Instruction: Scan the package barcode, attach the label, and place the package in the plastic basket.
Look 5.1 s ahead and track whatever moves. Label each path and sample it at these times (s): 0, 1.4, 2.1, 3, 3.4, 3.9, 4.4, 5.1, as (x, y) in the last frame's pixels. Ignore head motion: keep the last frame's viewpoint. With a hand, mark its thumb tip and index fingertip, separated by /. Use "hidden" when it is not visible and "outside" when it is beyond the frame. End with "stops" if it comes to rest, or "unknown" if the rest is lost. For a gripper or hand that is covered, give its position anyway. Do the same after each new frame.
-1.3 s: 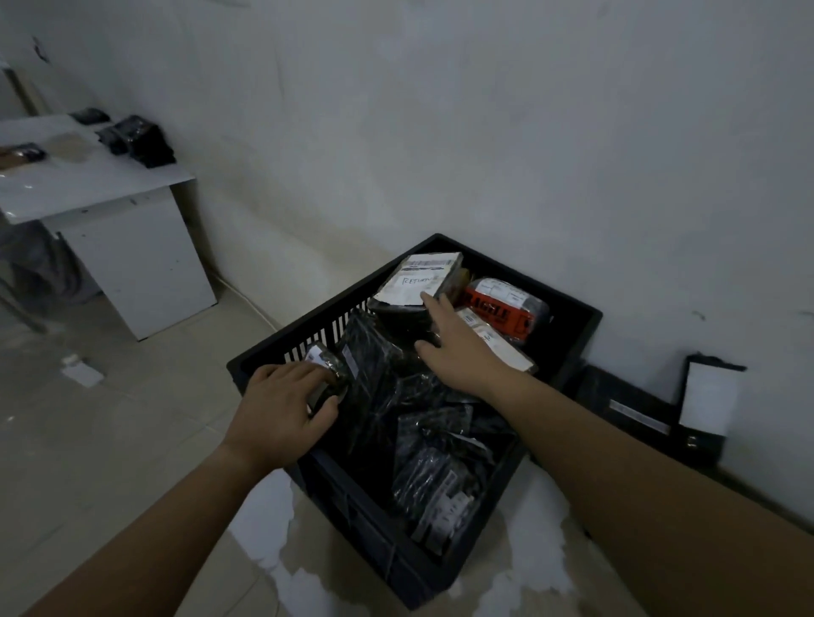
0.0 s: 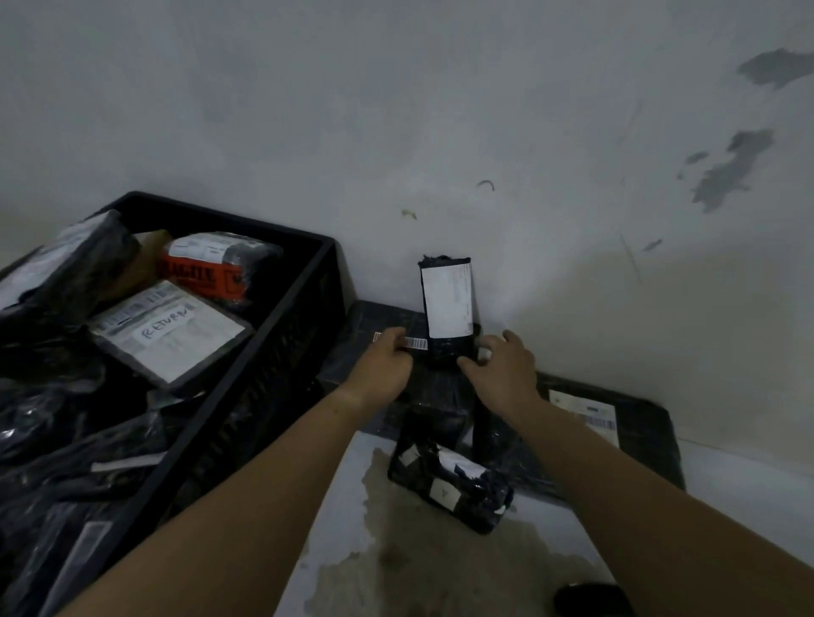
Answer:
slim black package with barcode label: (448, 309) outside outside outside outside outside outside outside
black barcode scanner: (593, 600) outside outside outside outside outside outside outside
left hand: (402, 354)/(404, 328) outside outside outside outside outside outside outside
right hand: (458, 359)/(472, 345) outside outside outside unknown

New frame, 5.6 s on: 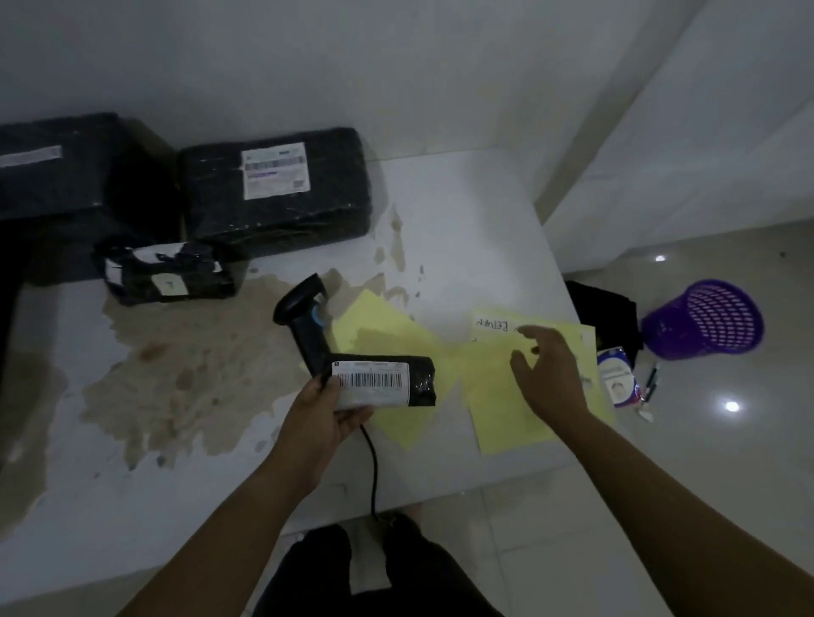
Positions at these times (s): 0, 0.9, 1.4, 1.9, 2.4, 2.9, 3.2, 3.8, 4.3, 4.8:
slim black package with barcode label: (379, 382) (451, 396) (441, 344) (406, 308) (402, 308) (399, 325) (407, 330) (414, 319) (400, 311) (197, 302)
white RETURN label: (554, 365) (566, 359) (506, 344) (442, 335) (426, 334) (404, 339) (394, 344) (390, 326) (375, 313) (101, 307)
left hand: (336, 378)/(350, 370) (424, 391)/(425, 386) (406, 345)/(415, 326) (381, 329)/(364, 284) (377, 341)/(362, 298) (348, 335)/(356, 299) (349, 346)/(363, 315) (363, 327)/(366, 300) (332, 302)/(357, 299) (10, 331)/(37, 314)
right hand: (517, 353)/(521, 330) (576, 354)/(578, 352) (500, 347)/(518, 358) (434, 339)/(456, 335) (416, 339)/(441, 337) (403, 339)/(426, 339) (394, 349)/(418, 342) (420, 309)/(480, 254) (422, 305)/(427, 283) (228, 284)/(215, 262)

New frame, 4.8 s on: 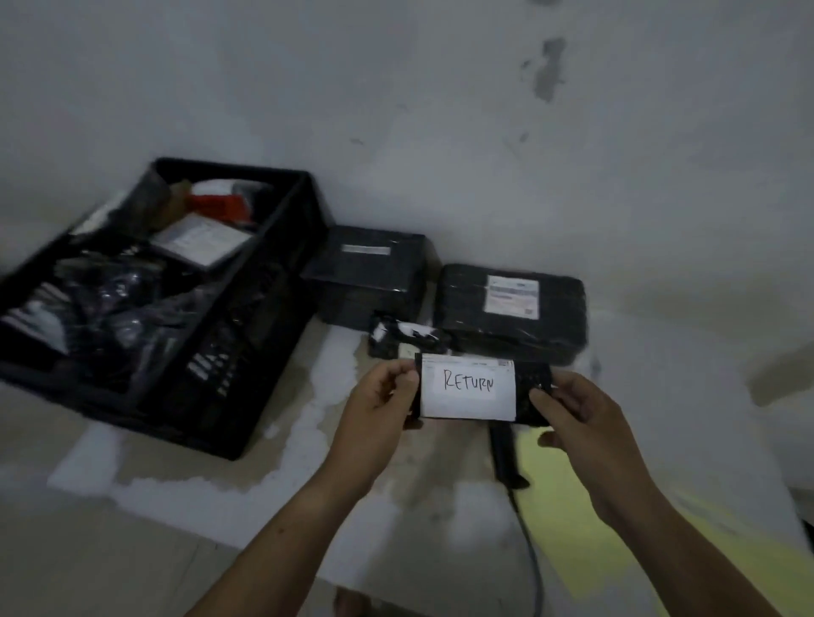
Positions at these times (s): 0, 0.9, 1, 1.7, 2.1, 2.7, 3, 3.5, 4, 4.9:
slim black package with barcode label: (482, 389) (94, 351) (89, 357) (81, 359) (96, 363) stops
black package with yellow sticker: (410, 338) (410, 338) (410, 338) (410, 338) (410, 338) (411, 359) (428, 408) (431, 423) (444, 399) (471, 397)
black barcode scanner: (505, 452) (505, 452) (505, 452) (505, 452) (505, 452) (505, 452) (505, 452) (507, 422) (538, 449) (527, 452)
white RETURN label: (468, 382) (68, 351) (69, 355) (65, 357) (69, 357) (69, 357) hidden hidden hidden hidden
left hand: (409, 374)/(425, 370) (11, 335)/(35, 354) (10, 334)/(26, 355) (5, 346)/(28, 340) (29, 340)/(37, 324) (360, 423)/(367, 416) (375, 380)/(405, 403) (395, 411)/(397, 404) (404, 396)/(409, 389) (408, 381)/(443, 381)
right hand: (537, 393)/(535, 376) (86, 348)/(100, 331) (90, 353)/(94, 337) (103, 366)/(128, 362) (272, 342)/(271, 320) (429, 376)/(435, 357) (463, 420)/(454, 409) (484, 451)/(514, 428) (518, 467)/(520, 478) (507, 467)/(513, 492)

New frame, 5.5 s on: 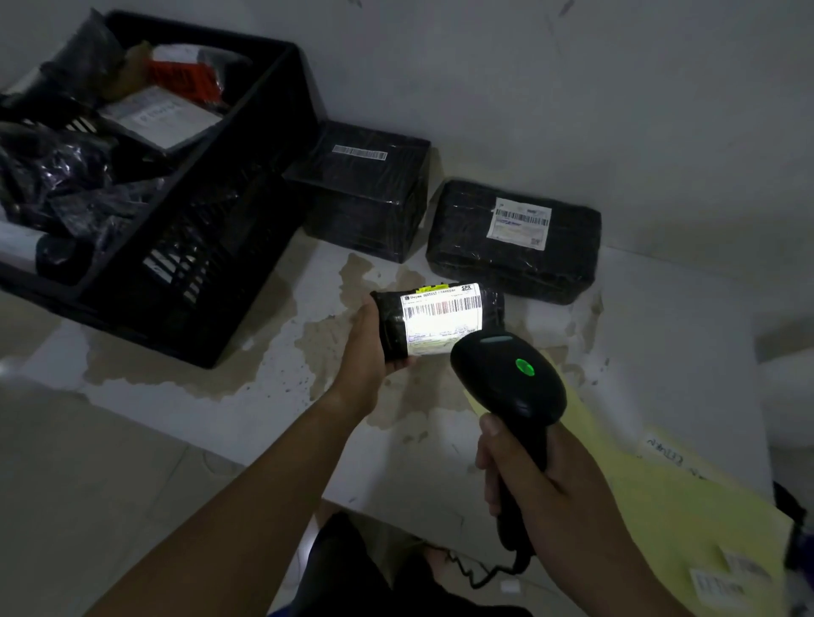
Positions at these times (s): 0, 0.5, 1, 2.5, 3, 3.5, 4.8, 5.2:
black package with yellow sticker: (439, 321) (426, 321) (420, 321) (434, 311) (430, 308) (423, 306) (396, 303) (396, 302)
black barcode scanner: (513, 410) (515, 437) (510, 446) (479, 372) (482, 381) (483, 398) (499, 456) (503, 448)
left hand: (367, 297)/(404, 301) (358, 298)/(396, 304) (352, 297)/(387, 301) (360, 289)/(402, 290) (355, 287)/(395, 288) (350, 284)/(390, 288) (324, 280)/(363, 285) (324, 279)/(362, 283)
right hand: (494, 423)/(482, 453) (490, 458)/(480, 484) (483, 477)/(476, 500) (450, 382)/(455, 408) (451, 392)/(454, 421) (452, 412)/(445, 433) (449, 502)/(447, 512) (448, 446)/(448, 490)

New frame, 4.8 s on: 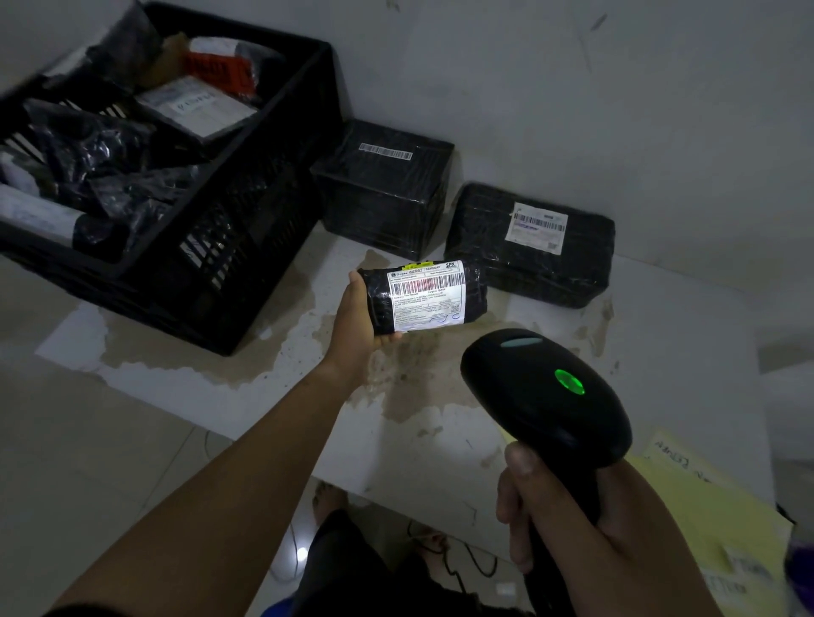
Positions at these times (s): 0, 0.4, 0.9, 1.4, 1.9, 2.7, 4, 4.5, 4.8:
black package with yellow sticker: (425, 296) (426, 295) (442, 292) (442, 289) (431, 286) (418, 283) (385, 316) (401, 340) (451, 375)
black barcode scanner: (551, 433) (551, 428) (508, 359) (504, 357) (519, 380) (566, 427) (482, 331) (472, 340) (464, 354)
left hand: (355, 272)/(389, 279) (355, 271)/(389, 277) (364, 268)/(399, 273) (365, 266)/(401, 272) (359, 261)/(393, 269) (345, 258)/(377, 264) (338, 297)/(355, 304) (360, 337)/(367, 326) (411, 360)/(416, 351)
right hand: (525, 462)/(502, 483) (516, 416)/(499, 464) (486, 367)/(485, 388) (481, 364)/(479, 386) (500, 387)/(485, 407) (520, 406)/(511, 460) (463, 362)/(492, 337) (449, 380)/(478, 357) (517, 406)/(521, 386)

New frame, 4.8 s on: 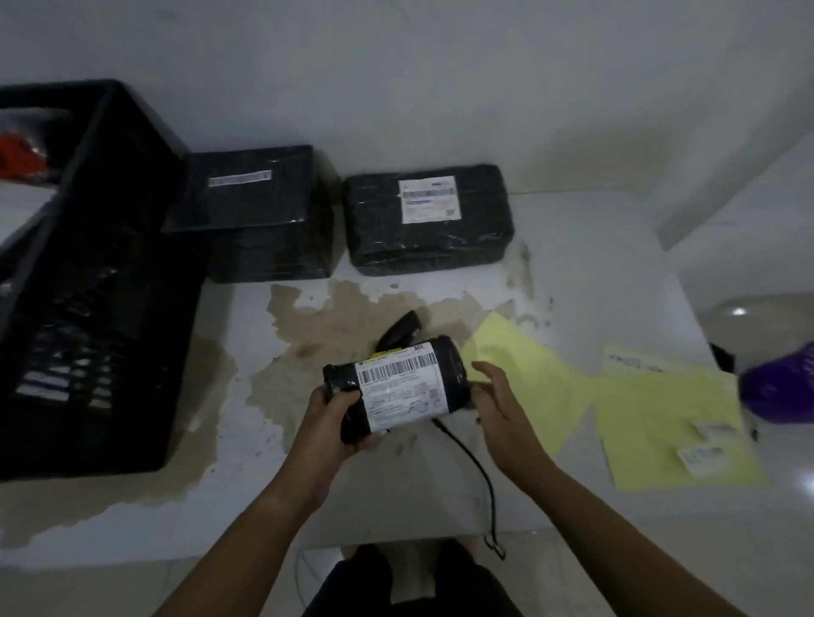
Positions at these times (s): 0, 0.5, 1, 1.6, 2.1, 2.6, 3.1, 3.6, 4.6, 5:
black package with yellow sticker: (398, 387) (536, 391) (541, 402) (544, 401) (543, 402) (544, 401) (548, 398) (546, 398) (548, 342) (203, 310)
white RETURN label: (716, 430) (716, 430) (714, 427) (687, 414) (661, 405) (680, 390) (549, 411) (544, 407) (541, 348) (198, 322)
white RETURN label: (703, 458) (703, 458) (703, 458) (673, 431) (634, 416) (648, 413) (662, 409) (662, 409) hidden hidden
left hand: (352, 392)/(355, 378) (504, 393)/(487, 371) (523, 401)/(491, 386) (518, 401)/(489, 384) (517, 401)/(490, 384) (519, 401)/(491, 384) (526, 403)/(508, 389) (534, 409)/(498, 386) (497, 336)/(490, 314) (79, 330)/(55, 282)
right hand: (472, 389)/(469, 366) (623, 426)/(630, 399) (723, 441)/(732, 422) (693, 410)/(705, 416) (666, 418)/(678, 416) (651, 413)/(692, 394) (555, 408)/(567, 414) (551, 405)/(572, 399) (593, 330)/(602, 300) (294, 301)/(277, 252)

